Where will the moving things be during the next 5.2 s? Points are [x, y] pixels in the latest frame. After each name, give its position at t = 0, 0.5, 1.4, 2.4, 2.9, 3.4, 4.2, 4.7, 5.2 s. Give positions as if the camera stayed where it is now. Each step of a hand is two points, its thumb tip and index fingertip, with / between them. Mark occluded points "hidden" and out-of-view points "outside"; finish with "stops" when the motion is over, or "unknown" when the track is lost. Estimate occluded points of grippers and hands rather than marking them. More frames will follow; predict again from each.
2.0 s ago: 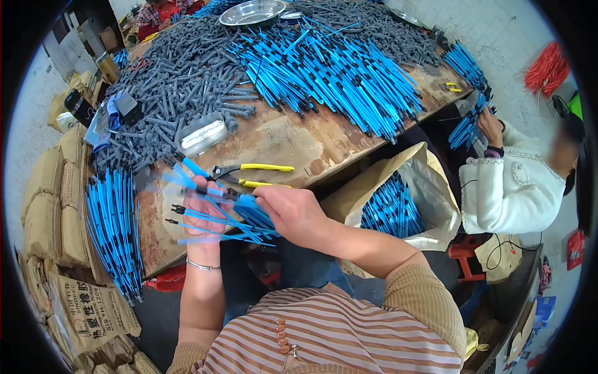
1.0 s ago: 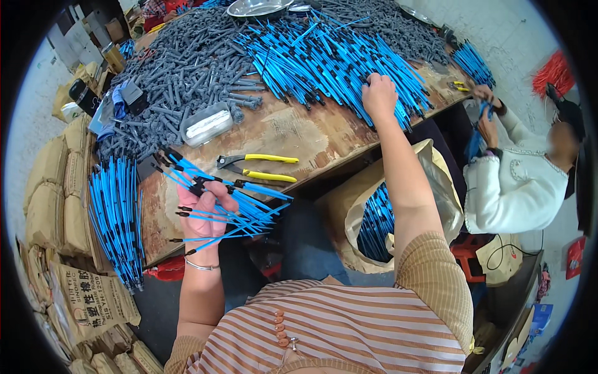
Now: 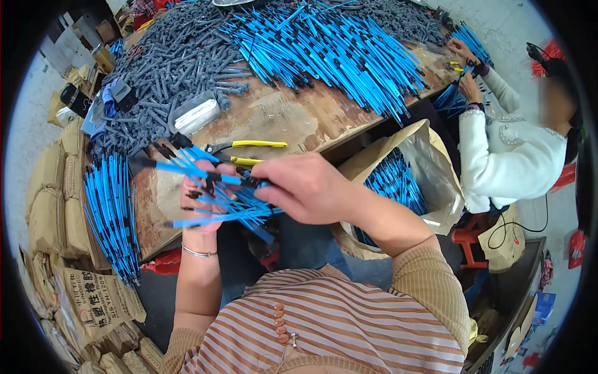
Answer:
bundle of blue umbrella ribs with black tips: [222, 190] [223, 196] [214, 192] [228, 197] [234, 198] [230, 202] [243, 199] [223, 192] [214, 202]
left hand: [199, 176]/[203, 161] [214, 201]/[210, 182] [215, 197]/[218, 183] [204, 187]/[206, 169] [214, 192]/[212, 175] [214, 206]/[215, 189] [236, 203]/[233, 189] [214, 189]/[212, 178] [198, 192]/[198, 180]
right hand: [264, 190]/[259, 172] [285, 164]/[282, 144] [360, 74]/[363, 67] [253, 202]/[256, 187] [378, 111]/[394, 106] [417, 117]/[412, 115] [377, 73]/[400, 86] [348, 62]/[347, 62] [323, 47]/[330, 47]

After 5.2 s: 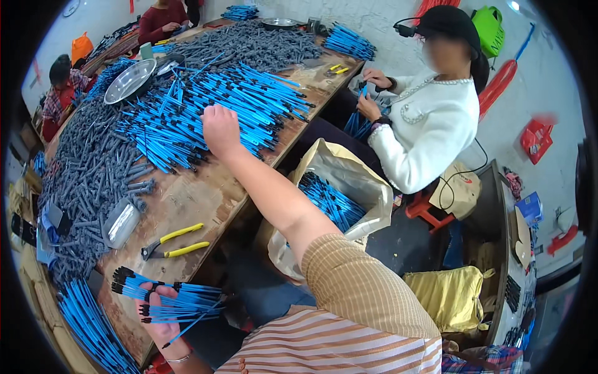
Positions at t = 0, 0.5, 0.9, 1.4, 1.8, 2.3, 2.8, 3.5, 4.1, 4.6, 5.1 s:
bundle of blue umbrella ribs with black tips: [168, 297] [162, 309] [160, 316] [162, 319] [159, 313] [164, 317] [163, 314] [167, 312] [165, 314] [169, 315] [164, 314]
left hand: [152, 294]/[147, 283] [135, 299]/[145, 287] [160, 316]/[150, 304] [159, 314]/[149, 305] [162, 303]/[156, 297] [164, 310]/[160, 302] [165, 308]/[160, 298] [170, 310]/[167, 301] [166, 310]/[164, 302] [171, 313]/[169, 304] [163, 309]/[161, 301]
right hand: [202, 117]/[208, 115] [164, 277]/[170, 280] [186, 299]/[191, 296] [179, 291]/[178, 286] [141, 295]/[142, 289] [158, 309]/[156, 303] [159, 303]/[157, 299] [112, 221]/[108, 215] [101, 220]/[103, 216] [192, 373]/[194, 372] [151, 290]/[141, 292]

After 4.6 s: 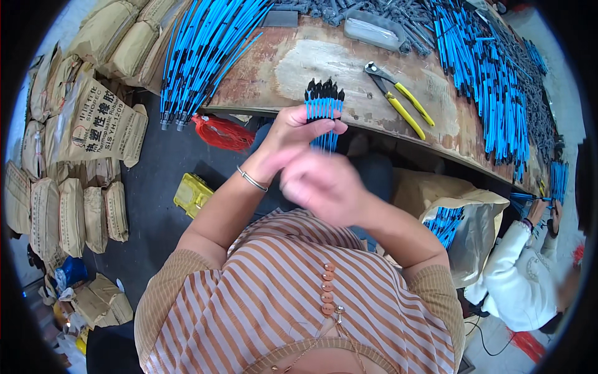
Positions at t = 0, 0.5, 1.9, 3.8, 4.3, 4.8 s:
thin metal wire: hidden [352, 80] [344, 73] [343, 76] [339, 78] [333, 76]
right hand: [290, 185]/[289, 186] [369, 94]/[362, 81] [366, 89]/[355, 73] [365, 83]/[359, 76] [356, 84]/[352, 74] [355, 84]/[346, 73]

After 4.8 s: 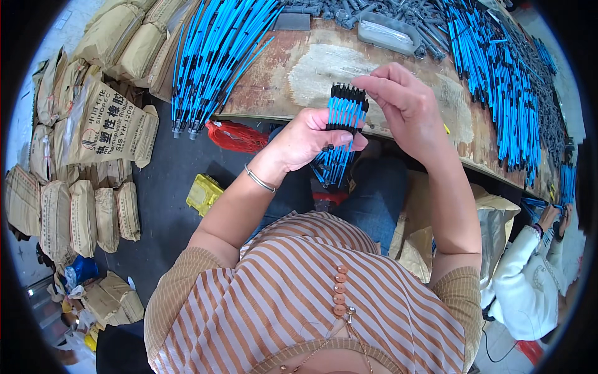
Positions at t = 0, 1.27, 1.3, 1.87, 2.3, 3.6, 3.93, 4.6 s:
thin metal wire: [351, 85] [346, 87] [346, 87] [354, 116] [358, 134] [336, 121] stops
left hand: [350, 137]/[361, 123] [351, 134]/[364, 124] [351, 134]/[364, 124] [352, 146]/[363, 137] [353, 151]/[364, 139] [354, 144]/[363, 135] stops
right hand: [373, 93]/[364, 83] [380, 94]/[363, 87] [380, 94]/[363, 87] [411, 37]/[409, 15] [390, 27]/[391, 27] [407, 123]/[405, 111] [408, 124]/[402, 110] [404, 121]/[398, 108]

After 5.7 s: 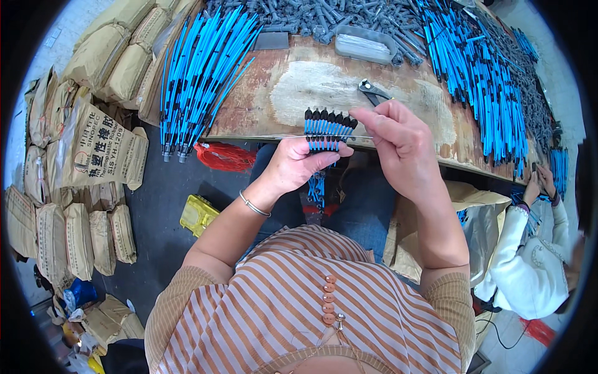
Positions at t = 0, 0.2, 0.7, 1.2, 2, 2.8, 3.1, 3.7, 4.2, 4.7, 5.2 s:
bundle of blue umbrella ribs with black tips: [325, 141] [324, 141] [324, 142] [323, 143] [322, 143] [323, 146] [323, 147] [322, 153] [328, 144] [328, 142] [320, 93]
thin metal wire: [324, 137] [322, 136] [323, 138] [323, 139] [320, 138] [326, 140] [327, 145] [323, 149] hidden hidden hidden
thin metal wire: [349, 113] [347, 113] [348, 114] [351, 116] [339, 117] [333, 120] [331, 123] [325, 128] [332, 115] [333, 98] [327, 155]
left hand: [336, 156]/[346, 147] [336, 158]/[346, 148] [337, 157]/[346, 147] [337, 158]/[346, 149] [333, 158]/[343, 147] [334, 161]/[344, 151] [335, 164]/[344, 155] [336, 167]/[345, 155] [340, 159]/[348, 152] [341, 147]/[349, 136] [336, 87]/[343, 71]
right hand: [375, 130]/[361, 114] [371, 126]/[356, 112] [369, 130]/[360, 117] [370, 131]/[362, 116] [373, 136]/[354, 115] [363, 145]/[344, 118] [360, 143]/[341, 119] [346, 141]/[336, 121] [373, 128]/[369, 113] [331, 276]/[303, 224] [411, 96]/[411, 82]

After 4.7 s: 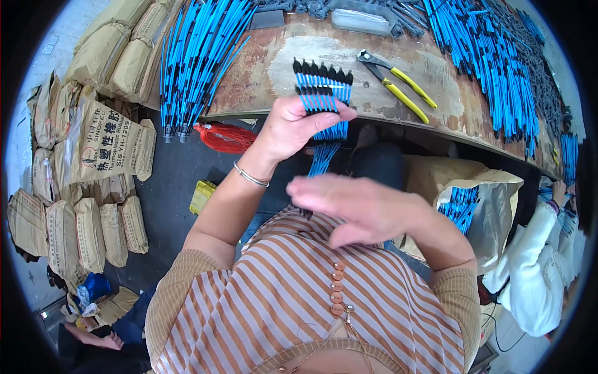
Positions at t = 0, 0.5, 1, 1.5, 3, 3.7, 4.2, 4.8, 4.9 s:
bundle of blue umbrella ribs with black tips: [322, 110] [305, 56] [317, 148] [322, 148] [318, 155] [308, 148] [303, 145] [297, 142] [296, 141]
thin metal wire: hidden hidden [305, 226] [307, 226] [305, 229] [284, 215] [282, 210] [281, 203] [280, 201]
thin metal wire: [324, 65] [320, 121] [313, 192] [320, 189] [315, 194] [305, 183] [296, 178] [294, 171] [294, 170]
thin metal wire: hidden hidden hidden hidden [367, 101] [357, 92] [343, 85] [333, 82] [330, 81]
left hand: [337, 115]/[345, 104] [319, 47]/[327, 34] [324, 186]/[340, 165] [323, 186]/[338, 164] [319, 191]/[333, 168] [304, 185]/[324, 165] [304, 183]/[323, 163] [306, 177]/[319, 158] [306, 176]/[319, 158]
right hand: [329, 251]/[298, 195] [408, 61]/[407, 48] [367, 21]/[365, 17] [370, 11]/[372, 10] [387, 110]/[378, 101] [375, 97]/[369, 92] [360, 88]/[353, 83] [351, 83]/[344, 80] [348, 81]/[341, 78]

